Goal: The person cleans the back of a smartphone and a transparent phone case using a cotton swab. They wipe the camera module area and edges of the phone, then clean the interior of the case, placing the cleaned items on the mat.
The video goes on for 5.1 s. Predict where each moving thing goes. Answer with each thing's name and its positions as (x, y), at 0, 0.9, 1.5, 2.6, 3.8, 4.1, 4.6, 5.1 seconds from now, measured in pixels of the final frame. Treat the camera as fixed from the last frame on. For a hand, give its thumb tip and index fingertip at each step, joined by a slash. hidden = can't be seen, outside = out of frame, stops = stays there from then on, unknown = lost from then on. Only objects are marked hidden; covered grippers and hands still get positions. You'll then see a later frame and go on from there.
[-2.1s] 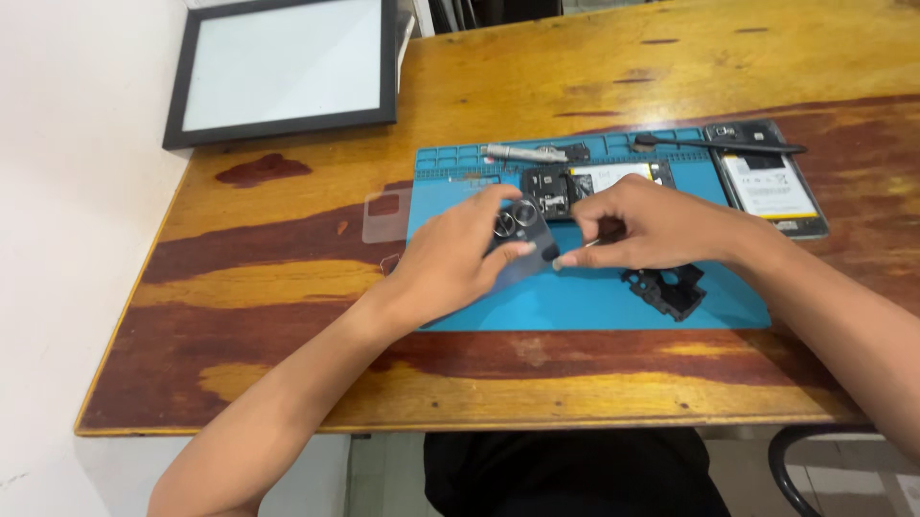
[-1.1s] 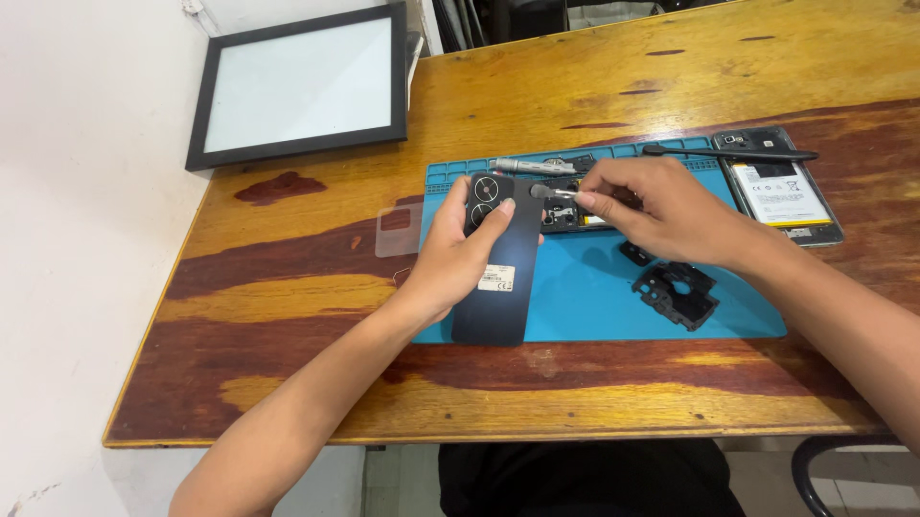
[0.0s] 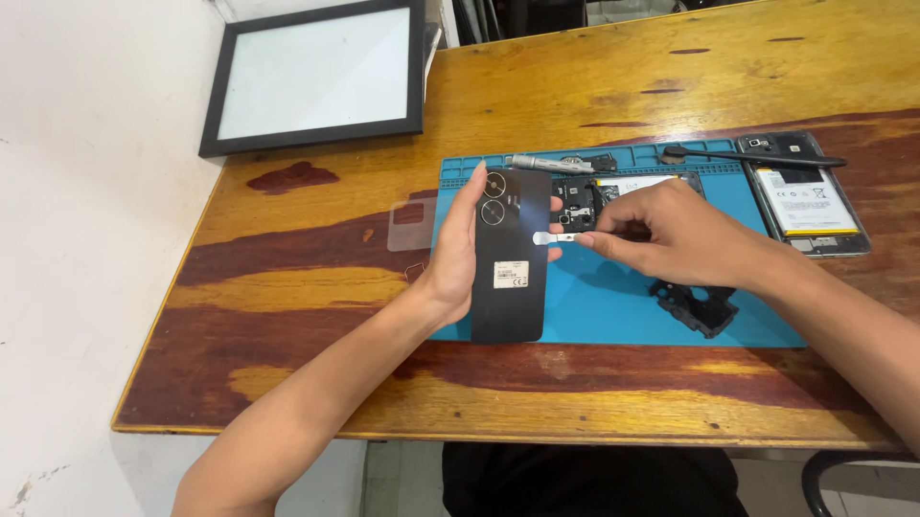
dark phone back cover: (512, 254) (523, 275) (526, 279) (522, 278) stops
thin metal pry tool: (592, 237) (583, 245) (563, 254) (554, 260) (558, 257) (558, 259) (560, 258) (553, 264)
left hand: (476, 167)/(548, 188) (478, 173)/(568, 187) (478, 175)/(574, 196) (462, 174)/(562, 193) (475, 171)/(569, 204) stops
right hand: (584, 246)/(615, 262) (586, 256)/(569, 232) (604, 277)/(534, 252) (586, 296)/(522, 258) (592, 291)/(527, 252) (591, 292)/(525, 252) (592, 290)/(526, 252) (582, 295)/(517, 259)

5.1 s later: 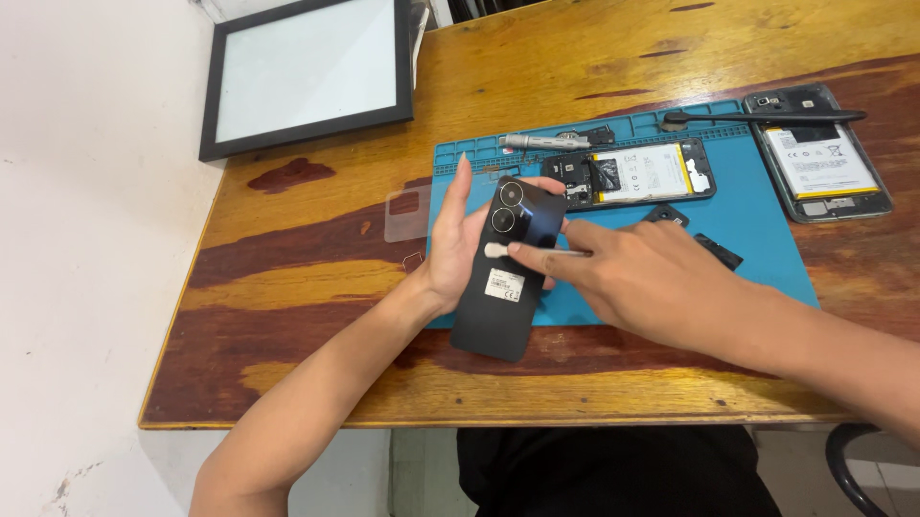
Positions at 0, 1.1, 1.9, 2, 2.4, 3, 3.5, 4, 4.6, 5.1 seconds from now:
dark phone back cover: (509, 269) (478, 217) stops
thin metal pry tool: (548, 251) (561, 246) (548, 256) (549, 254) (546, 259) (549, 259) (548, 260) (549, 254) (574, 237) (578, 238)
left hand: (455, 154)/(562, 188) (408, 142)/(495, 129) (420, 147)/(505, 151) stops
right hand: (581, 282)/(509, 249) (598, 270)/(529, 247) (573, 270)/(511, 249) (572, 270)/(510, 249) (568, 273)/(509, 253) (567, 274)/(509, 250) (566, 274)/(509, 250) (568, 270)/(512, 248) (572, 249)/(579, 237) (569, 254)/(596, 235)

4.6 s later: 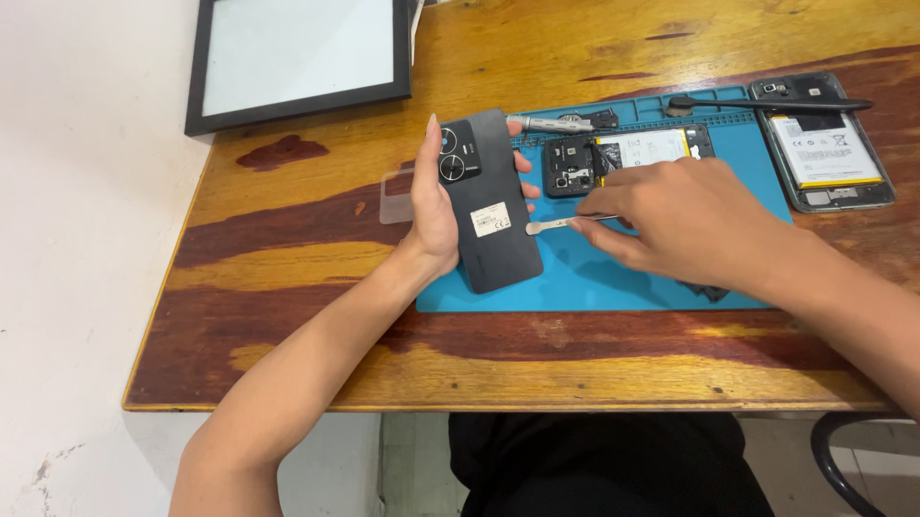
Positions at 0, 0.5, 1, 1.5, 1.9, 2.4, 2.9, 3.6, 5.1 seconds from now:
thin metal pry tool: (584, 220) (587, 222) (581, 218) (577, 219) (578, 220) (577, 219) (577, 219) (580, 218) (580, 199)
left hand: (429, 120)/(519, 126) (430, 120)/(521, 127) (427, 120)/(518, 126) (435, 117)/(509, 130) (492, 137)/(512, 124) (511, 156)/(514, 125) (511, 154)/(514, 124) (510, 150)/(514, 122) (480, 134)/(517, 131)
right hand: (581, 232)/(589, 220) (578, 237)/(605, 219) (575, 224)/(582, 210) (573, 224)/(600, 216) (575, 224)/(606, 214) (572, 223)/(600, 210) (571, 224)/(602, 211) (574, 224)/(604, 212) (586, 206)/(584, 199)

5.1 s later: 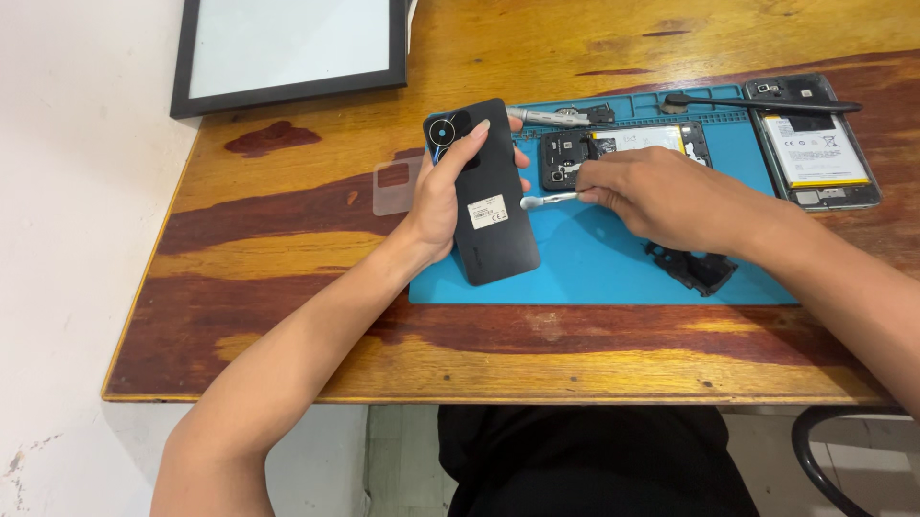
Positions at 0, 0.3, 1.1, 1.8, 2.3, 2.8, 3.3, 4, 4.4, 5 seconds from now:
thin metal pry tool: (579, 195) (580, 196) (581, 201) (579, 199) (580, 199) (567, 188) (572, 238) (554, 261) stops
left hand: (482, 126)/(518, 124) (480, 123)/(517, 125) (478, 122)/(516, 126) (476, 122)/(518, 124) (474, 121)/(519, 123) (465, 114)/(518, 120) (455, 117)/(515, 128) (448, 118)/(509, 129) stops
right hand: (585, 203)/(583, 195) (585, 204)/(583, 197) (598, 202)/(585, 193) (604, 206)/(589, 203) (605, 198)/(590, 196) (574, 207)/(585, 213) (566, 246)/(578, 243) (544, 273)/(573, 273) (537, 275)/(578, 276) (545, 269)/(587, 267)

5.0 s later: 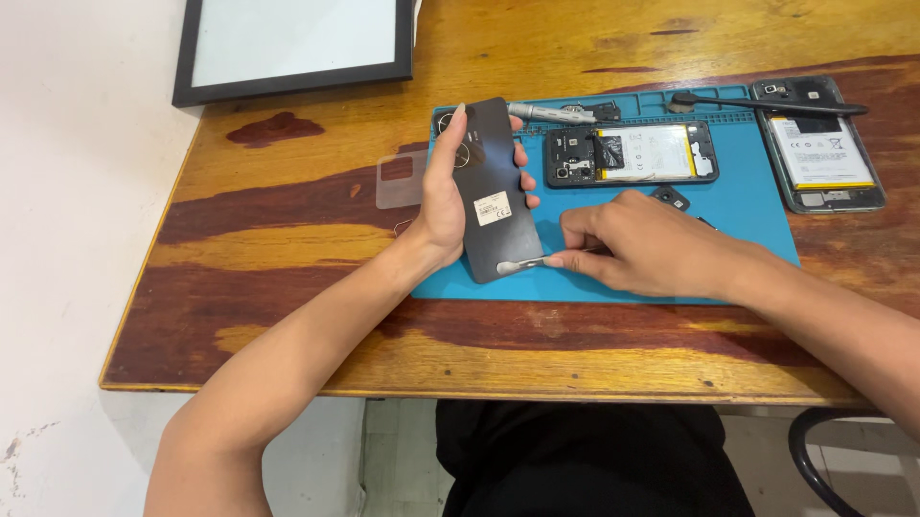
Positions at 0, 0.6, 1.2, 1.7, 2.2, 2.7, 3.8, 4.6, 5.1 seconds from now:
thin metal pry tool: (555, 258) (552, 259) (544, 253) (547, 256) (547, 254) (548, 258) (547, 254) (532, 264) (531, 259)
right hand: (550, 265)/(592, 265) (549, 267)/(586, 260) (548, 267)/(578, 247) (550, 268)/(575, 248) (552, 264)/(575, 245) (550, 265)/(570, 246) (550, 266)/(568, 246) (534, 272)/(556, 250) (533, 272)/(560, 253)

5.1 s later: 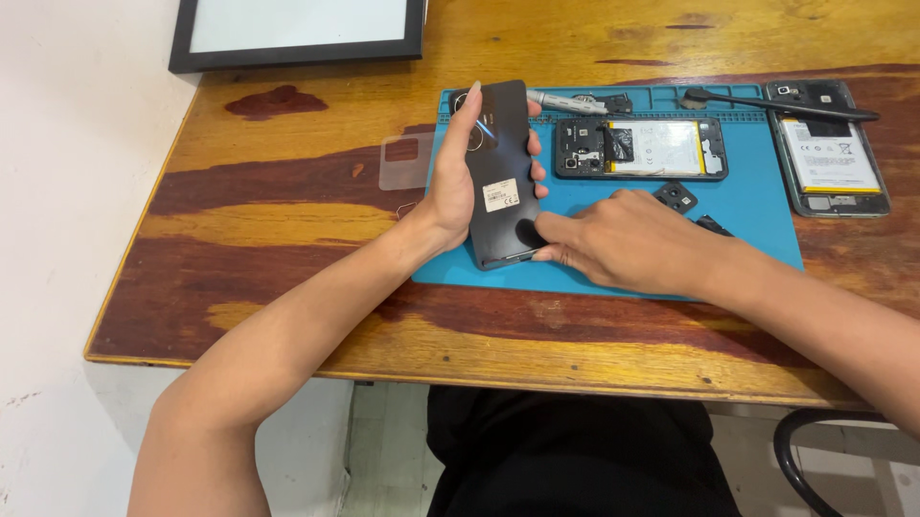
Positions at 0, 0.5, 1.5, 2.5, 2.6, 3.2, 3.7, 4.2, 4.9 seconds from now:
dark phone back cover: (500, 175) (482, 160) (424, 127) (491, 189) (490, 197) (507, 195) (511, 205) stops
thin metal pry tool: (539, 251) (538, 235) (599, 171) (609, 151) (620, 136) (601, 174) (620, 162) (614, 168) (611, 169)
left hand: (471, 85)/(537, 111) (436, 76)/(513, 91) (394, 44)/(476, 73) (470, 81)/(556, 131) (472, 82)/(558, 139) (507, 103)/(565, 138) (539, 142)/(558, 153) (547, 149)/(558, 158) (520, 115)/(561, 161)
right hand: (541, 264)/(569, 246) (555, 240)/(585, 232) (604, 178)/(606, 166) (601, 163)/(607, 154) (611, 146)/(615, 145) (602, 178)/(609, 170) (616, 167)/(632, 157) (608, 177)/(644, 171) (608, 177)/(643, 172)

